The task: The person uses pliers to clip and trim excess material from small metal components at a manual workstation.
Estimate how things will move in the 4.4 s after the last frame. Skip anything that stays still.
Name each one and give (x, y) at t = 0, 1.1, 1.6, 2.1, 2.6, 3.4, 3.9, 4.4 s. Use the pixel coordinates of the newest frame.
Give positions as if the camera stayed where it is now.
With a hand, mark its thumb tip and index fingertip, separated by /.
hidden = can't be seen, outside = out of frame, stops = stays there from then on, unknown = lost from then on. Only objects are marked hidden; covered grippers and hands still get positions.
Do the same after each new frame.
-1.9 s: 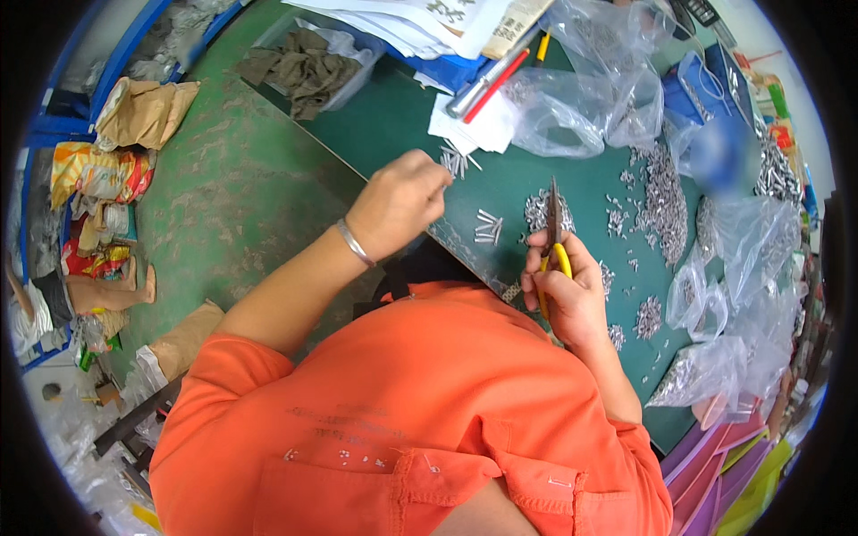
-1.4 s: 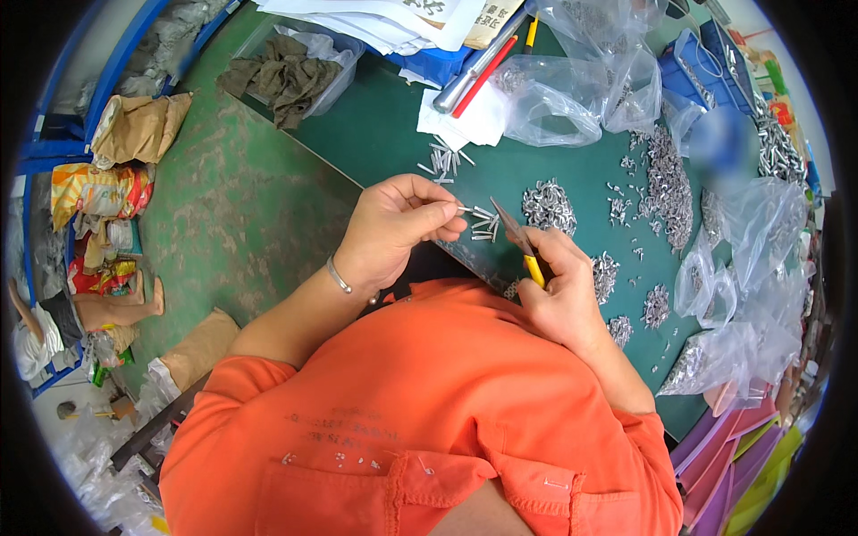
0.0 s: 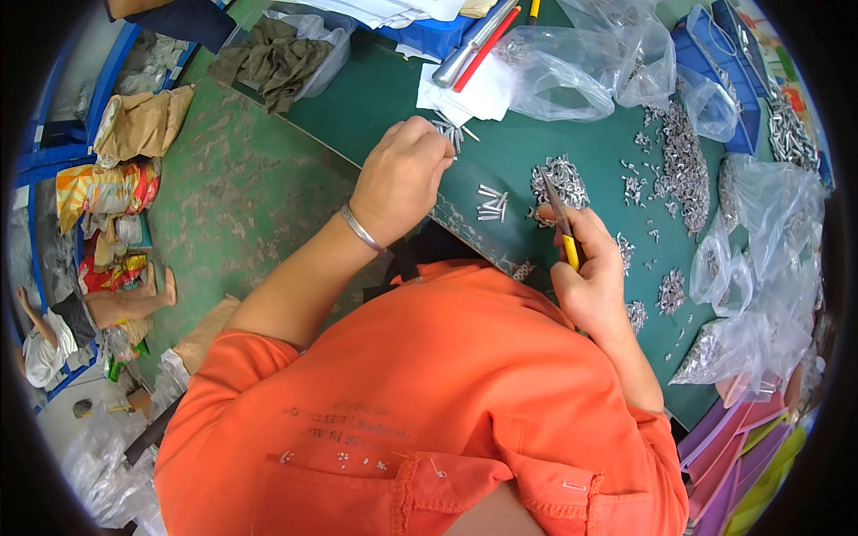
yellow-handled pliers: (563, 224) (529, 234) (530, 232) (533, 234) (536, 233) (531, 224) (582, 215) (575, 217)
left hand: (446, 158)/(446, 151) (474, 193)/(471, 188) (485, 206)/(489, 198) (485, 212)/(489, 211) (493, 211)/(494, 211) (482, 204)/(485, 209) (480, 199)/(485, 192) (434, 165)/(436, 160)
right hand: (571, 267)/(550, 216) (549, 272)/(518, 211) (552, 270)/(522, 214) (556, 267)/(527, 211) (556, 270)/(525, 213) (555, 248)/(535, 193) (594, 257)/(579, 194) (590, 258)/(571, 197)

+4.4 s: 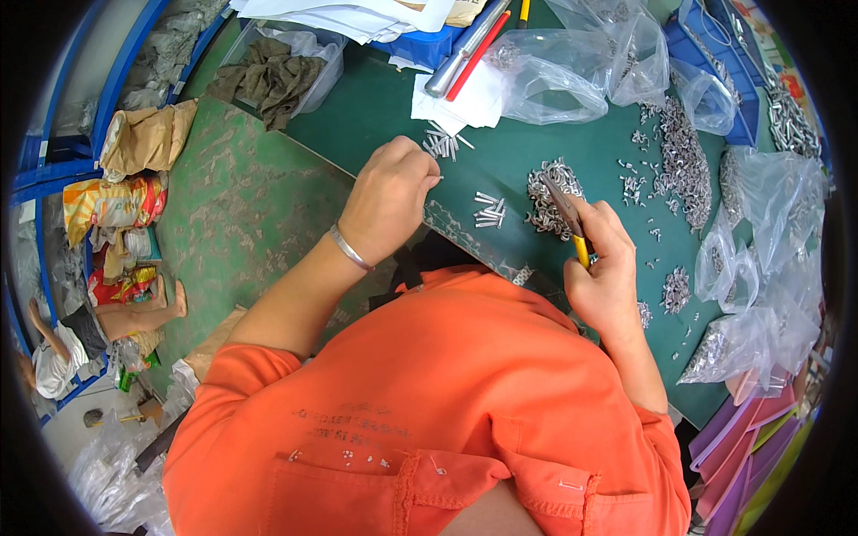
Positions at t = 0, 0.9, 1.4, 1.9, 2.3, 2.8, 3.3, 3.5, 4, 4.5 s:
yellow-handled pliers: (571, 218) (537, 229) (534, 231) (530, 233) (532, 248) (550, 195) (739, 127) (768, 118) (608, 184) (559, 206)
small metal pin: (438, 177) (493, 199) (496, 202) (492, 204) (492, 206) hidden hidden hidden hidden hidden
left hand: (429, 174)/(431, 169) (474, 197)/(479, 194) (482, 204)/(489, 201) (481, 210)/(485, 204) (482, 215)/(485, 211) (502, 231)/(501, 221) (439, 180)/(436, 173) (399, 161)/(399, 151) (429, 165)/(425, 156) (431, 161)/(434, 153)
right hand: (588, 259)/(565, 199) (557, 264)/(531, 206) (558, 265)/(529, 208) (557, 268)/(524, 214) (549, 284)/(509, 239) (523, 222)/(535, 208) (763, 111)/(763, 111) (758, 101)/(760, 99) (579, 205)/(581, 185) (542, 227)/(541, 209)

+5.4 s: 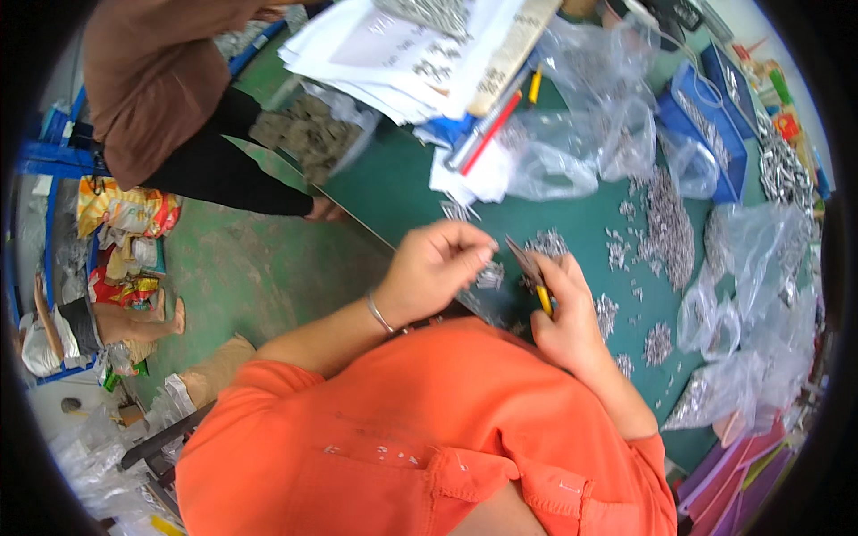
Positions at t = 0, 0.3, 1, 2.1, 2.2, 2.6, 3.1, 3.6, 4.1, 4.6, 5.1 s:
yellow-handled pliers: (534, 275) (528, 276) (564, 268) (491, 262) (491, 261) (505, 255) (501, 250) (500, 240) (493, 249) (490, 250) (490, 263)
small metal pin: hidden hidden hidden (447, 235) (446, 236) (474, 233) hidden hidden hidden hidden hidden
left hand: (485, 252)/(490, 250) (482, 250)/(488, 250) (480, 262)/(487, 254) (459, 244)/(467, 235) (461, 247)/(470, 236) (470, 241)/(482, 231) (469, 236)/(476, 225) (470, 225)/(470, 233) (467, 235)/(462, 241) (461, 236)/(455, 242) (466, 255)/(463, 262)
right hand: (547, 310)/(531, 257) (544, 310)/(526, 258) (573, 308)/(550, 254) (519, 292)/(506, 253) (518, 290)/(506, 252) (526, 285)/(523, 246) (520, 287)/(519, 250) (516, 276)/(523, 243) (510, 283)/(511, 259) (511, 283)/(511, 256) (514, 300)/(502, 278)

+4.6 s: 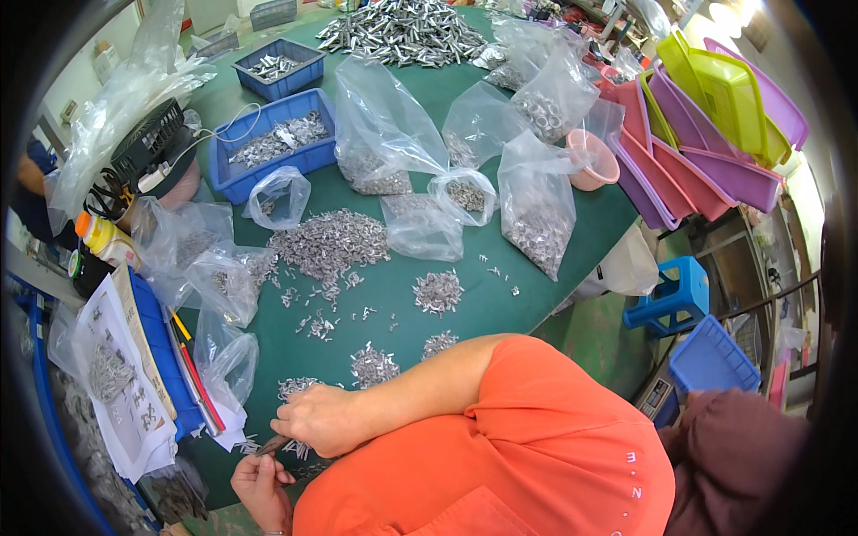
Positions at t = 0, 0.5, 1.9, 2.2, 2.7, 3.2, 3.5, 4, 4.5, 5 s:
yellow-handled pliers: (276, 444) (288, 446) (288, 458) (289, 451) (291, 446) (300, 444) (300, 455) (299, 435) (306, 448) (311, 394)
small metal pin: hidden hidden hidden hidden hidden hidden hidden (266, 472) (275, 467) (293, 444)
left hand: (263, 455)/(268, 459) (275, 461)/(281, 465) (279, 468)/(295, 466) (278, 465)/(292, 462) (280, 466)/(295, 466) (282, 468)/(300, 466) (283, 478)/(298, 474) (267, 477)/(284, 473) (278, 472)/(293, 470) (294, 448)/(289, 445)
right hand: (310, 436)/(289, 427) (323, 440)/(307, 438) (295, 459)/(267, 460) (300, 450)/(282, 460) (308, 442)/(276, 456) (318, 440)/(290, 455) (319, 456)/(298, 467) (329, 436)/(282, 435) (336, 443)/(292, 450) (345, 412)/(303, 408)

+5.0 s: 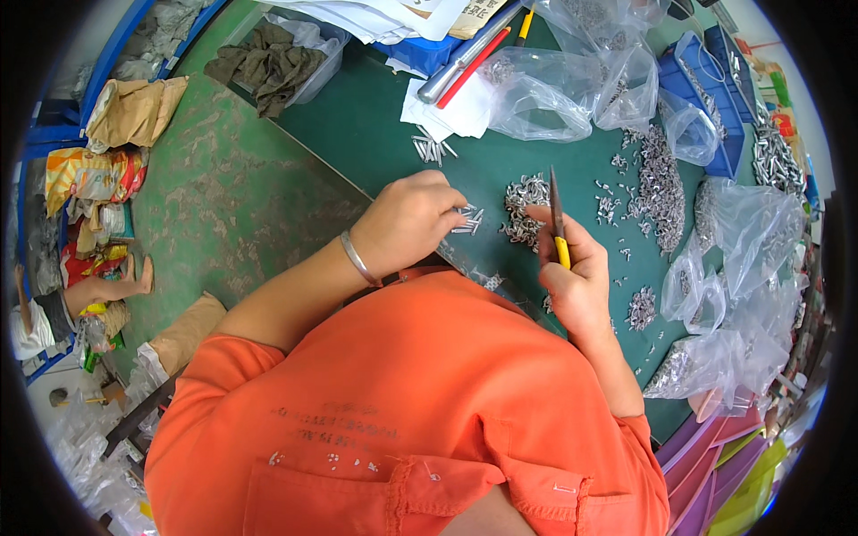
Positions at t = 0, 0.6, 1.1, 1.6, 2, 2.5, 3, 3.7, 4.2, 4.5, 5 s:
yellow-handled pliers: (558, 225) (552, 227) (548, 230) (570, 223) (587, 218) (574, 193) (451, 130) (537, 139) (538, 144) stops
silver metal ring: hidden hidden hidden hidden hidden (271, 163) (318, 163) (461, 156) (465, 164) (475, 172) (481, 169)
silver metal ring: hidden hidden hidden hidden hidden (246, 191) (286, 169) (405, 199) hidden hidden hidden
left hand: (460, 212)/(460, 204) (452, 200)/(452, 191) (458, 205)/(452, 201) (422, 166)/(420, 153) (427, 154)/(422, 145) (236, 103)/(294, 59) (255, 119)/(304, 79) (408, 132)/(439, 151) (439, 155)/(453, 135) (439, 160)/(452, 138) (448, 166)/(459, 157)

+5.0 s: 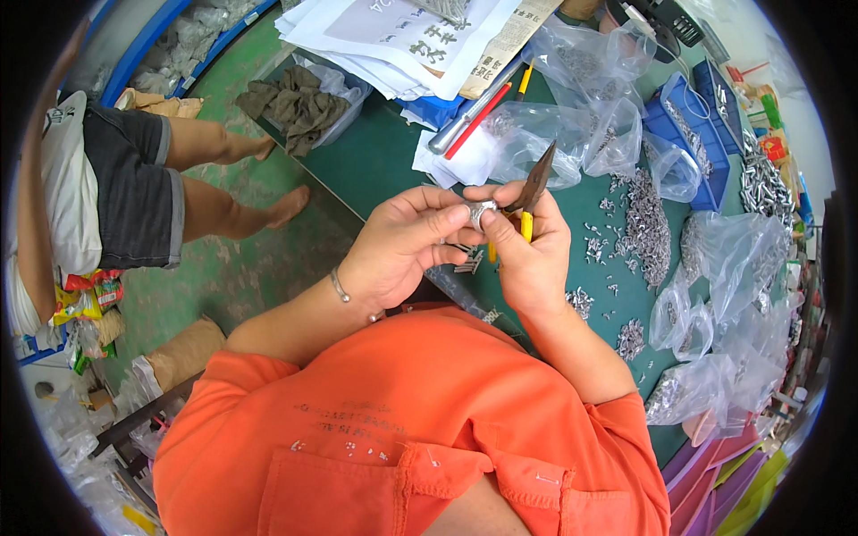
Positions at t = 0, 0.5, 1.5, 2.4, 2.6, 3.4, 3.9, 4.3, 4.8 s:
yellow-handled pliers: (530, 198) (532, 198) (540, 198) (537, 211) (538, 209) (537, 210) (535, 204) (536, 211) (558, 214)
left hand: (455, 211)/(464, 203) (467, 222)/(467, 201) (474, 232)/(472, 203) (470, 232)/(463, 208) (472, 236)/(468, 215) (479, 249)/(475, 237) (462, 210)/(474, 222) (468, 224)/(477, 227) (472, 236)/(478, 228)
right hand: (489, 212)/(496, 194) (487, 218)/(502, 195) (494, 219)/(510, 197) (484, 232)/(506, 210) (489, 231)/(509, 209) (493, 234)/(509, 209) (489, 230)/(504, 206) (494, 225)/(510, 206) (517, 225)/(531, 212)

